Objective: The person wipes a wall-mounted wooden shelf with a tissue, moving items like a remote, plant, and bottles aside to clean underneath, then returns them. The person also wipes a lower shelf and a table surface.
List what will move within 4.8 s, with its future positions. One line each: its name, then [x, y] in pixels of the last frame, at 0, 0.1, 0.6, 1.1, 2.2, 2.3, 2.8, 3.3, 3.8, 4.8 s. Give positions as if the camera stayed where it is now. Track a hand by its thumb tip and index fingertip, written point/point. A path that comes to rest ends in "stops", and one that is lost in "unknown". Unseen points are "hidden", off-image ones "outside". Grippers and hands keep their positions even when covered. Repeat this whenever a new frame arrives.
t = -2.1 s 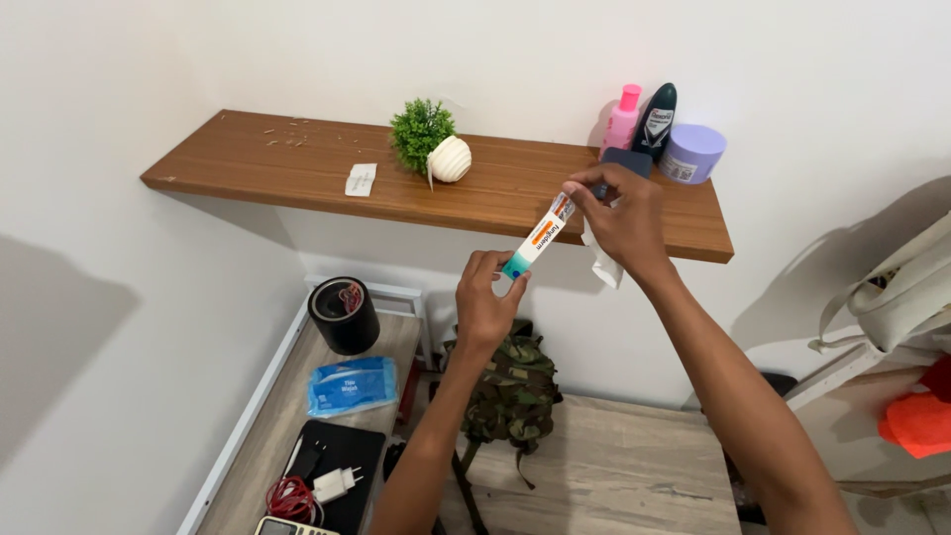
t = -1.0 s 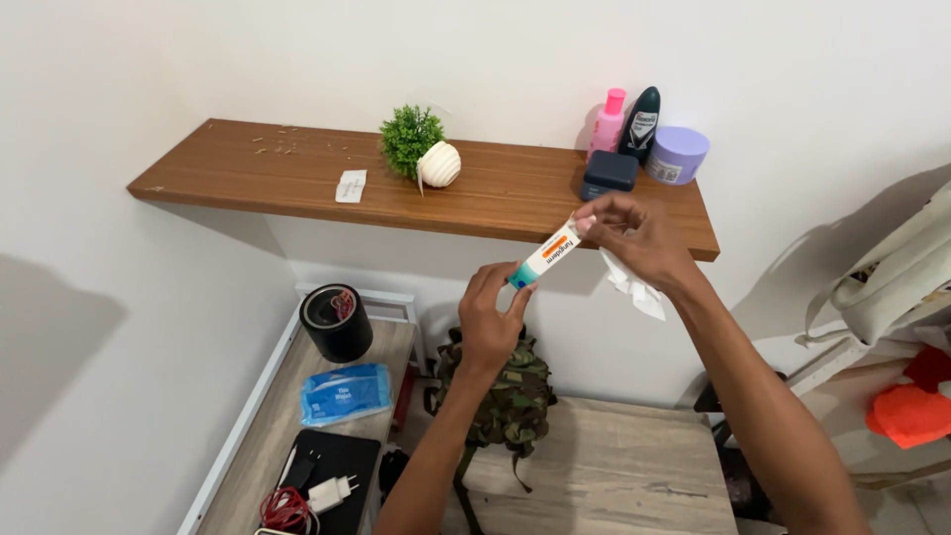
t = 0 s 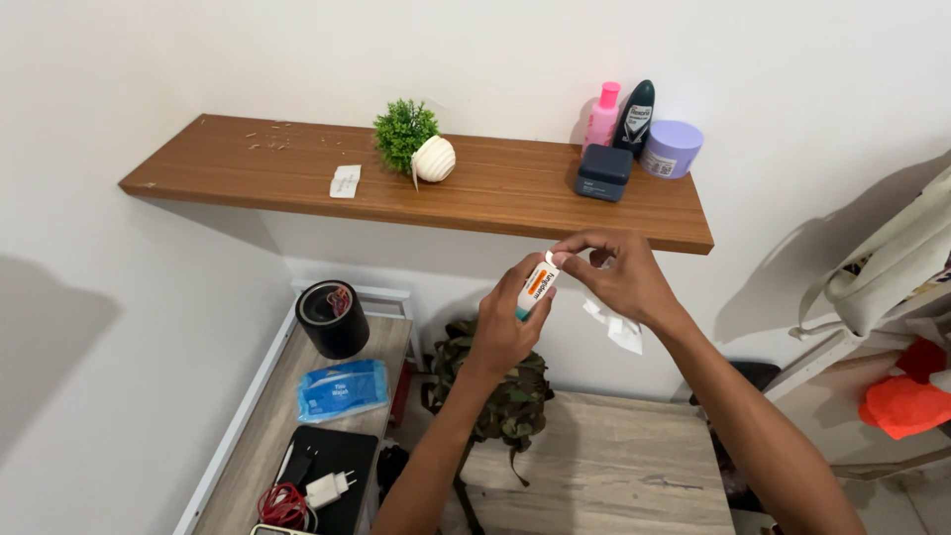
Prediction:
white and teal ointment box: [536, 285] [535, 283] [543, 285] [554, 281] [653, 200] stops
white tissue: [617, 327] [617, 328] [618, 335] [608, 354] [688, 225] [688, 214] [572, 95] [542, 136] [534, 138] [426, 189]
small green plant in a white pot: [413, 141] [413, 141] [413, 141] [413, 141] [413, 141] [413, 141] [413, 141] [414, 129] [431, 127] [307, 120]
left hand: [553, 292]/[540, 252] [551, 292]/[536, 253] [553, 295]/[549, 254] [564, 286]/[555, 246] [599, 203]/[580, 163] [599, 201]/[582, 161] [482, 145]/[461, 127] [449, 141]/[369, 117] [461, 148]/[393, 116] [348, 145]/[278, 110]
right hand: [556, 258]/[554, 253] [556, 259]/[555, 252] [565, 258]/[564, 255] [570, 270]/[572, 252] [656, 141]/[672, 156] [674, 127]/[685, 142] [589, 120]/[576, 81] [534, 165]/[541, 171] [512, 161]/[516, 162] [432, 227]/[425, 220]

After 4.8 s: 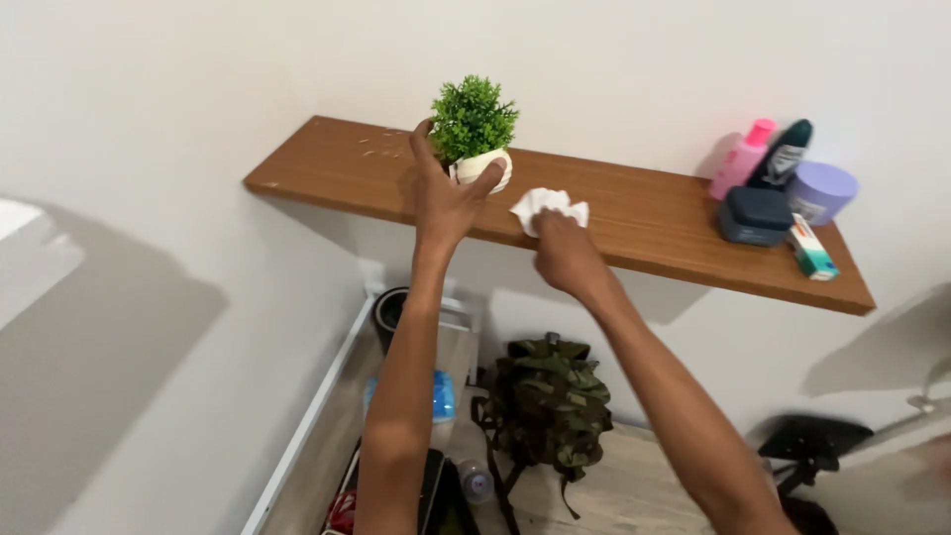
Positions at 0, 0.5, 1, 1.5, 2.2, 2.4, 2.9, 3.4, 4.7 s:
white tissue: [548, 208] [546, 181] [468, 206] [498, 201] [366, 180] [404, 180] [612, 174] [504, 162] [550, 148]
small green plant in a white pot: [475, 134] [382, 142] [372, 157] [370, 143] [300, 149] [334, 131] [505, 128] [464, 125] [484, 107]
left hand: [502, 161]/[431, 118] [412, 172]/[349, 137] [402, 188]/[336, 147] [398, 174]/[327, 132] [334, 182]/[246, 139] [365, 169]/[282, 120] [530, 162]/[457, 109] [489, 156]/[416, 114] [518, 138]/[444, 93]
right hand: [551, 248]/[542, 239] [574, 213]/[552, 195] [459, 245]/[455, 222] [514, 241]/[496, 210] [348, 217]/[343, 213] [387, 208]/[378, 200] [626, 166]/[624, 156] [494, 183]/[501, 178] [568, 159]/[556, 146]

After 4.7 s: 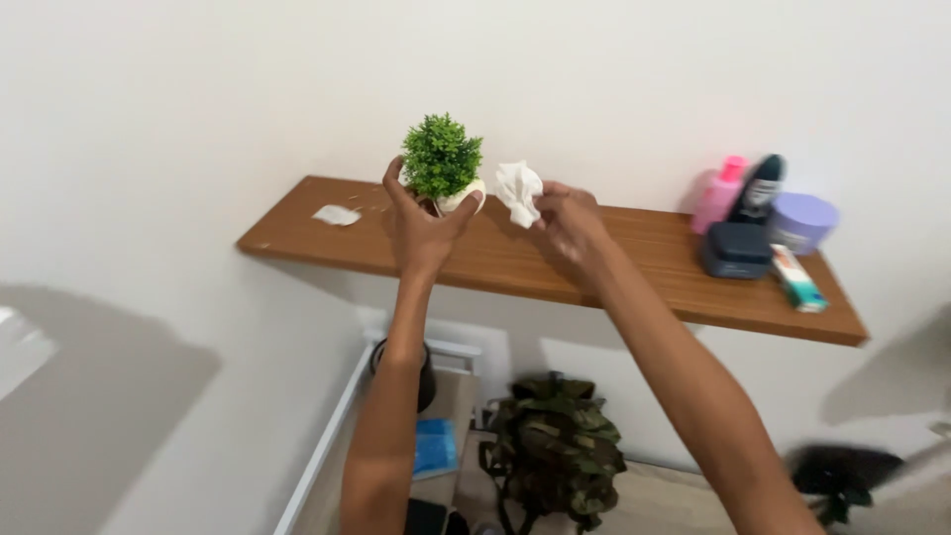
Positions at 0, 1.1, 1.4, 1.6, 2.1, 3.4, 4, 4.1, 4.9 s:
white tissue: [519, 192] [744, 286] [621, 270] [577, 272] [422, 233] [405, 196] [326, 203] [321, 204] [274, 236]
small green plant in a white pot: [444, 163] [659, 180] [641, 193] stops
left hand: [479, 192]/[402, 155] [677, 225]/[612, 160] [568, 244]/[557, 263] [482, 379]/[497, 398] [516, 498]/[538, 521] [338, 307]/[352, 295] [316, 307]/[337, 295] [308, 308]/[329, 296] [290, 304]/[309, 293]
right hand: [537, 201]/[525, 189] [758, 312]/[755, 286] [654, 291]/[637, 268] [592, 299]/[570, 285] [440, 263]/[421, 252] [422, 202]/[425, 198] [339, 213]/[333, 203] [335, 206]/[329, 198] [299, 240]/[280, 244]

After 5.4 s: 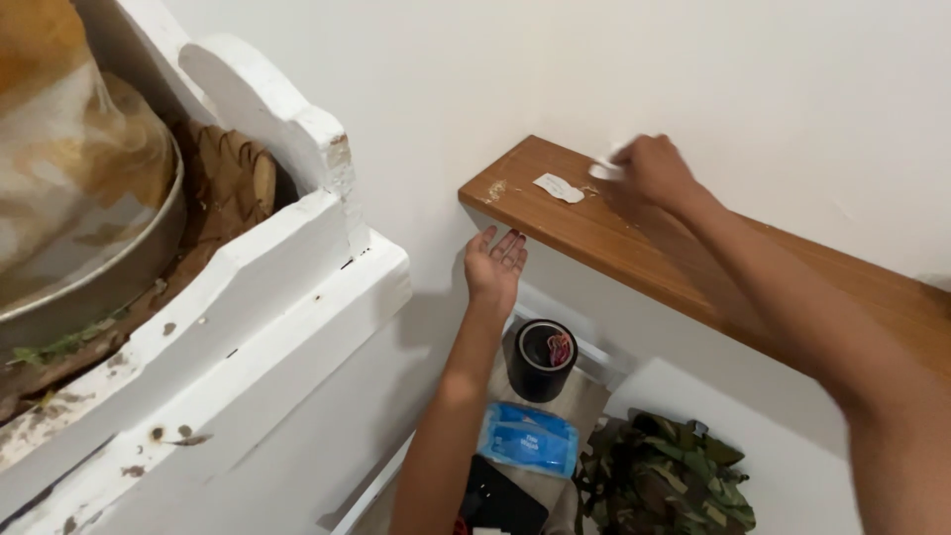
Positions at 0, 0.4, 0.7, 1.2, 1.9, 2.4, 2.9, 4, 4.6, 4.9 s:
white tissue: [606, 166] [588, 179] [594, 169] [630, 209] [650, 233] [613, 198] [628, 183] [617, 265] [572, 412] [576, 415]
left hand: [480, 233]/[494, 227] [483, 267]/[501, 257] [490, 276]/[508, 264] [532, 278]/[552, 267] [541, 283]/[562, 272] [509, 319]/[530, 302] [552, 505]/[559, 478] [544, 489]/[547, 455] [542, 427]/[540, 421] [527, 428]/[520, 425]
right hand: [609, 187]/[615, 167] [592, 198]/[604, 190] [614, 174]/[602, 163] [621, 236]/[626, 233] [658, 269]/[647, 261] [627, 209]/[630, 201] [630, 206]/[657, 209] [651, 277]/[633, 261] [606, 409]/[590, 406] [625, 418]/[607, 408]

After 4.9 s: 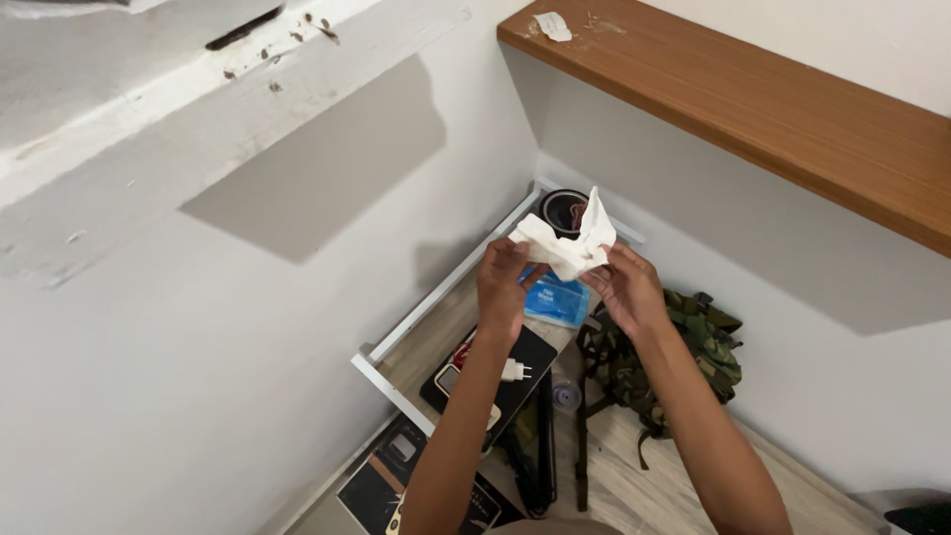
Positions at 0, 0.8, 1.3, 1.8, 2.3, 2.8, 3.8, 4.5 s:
white tissue: [566, 244] [550, 302] [504, 326] [426, 379] outside outside outside outside
left hand: [524, 247]/[519, 249] [546, 318]/[538, 300] [495, 334]/[475, 313] [418, 394]/[391, 373] outside outside outside outside
right hand: [607, 250]/[593, 244] [589, 305]/[582, 300] [562, 323]/[580, 295] [473, 360]/[486, 342] outside outside outside outside

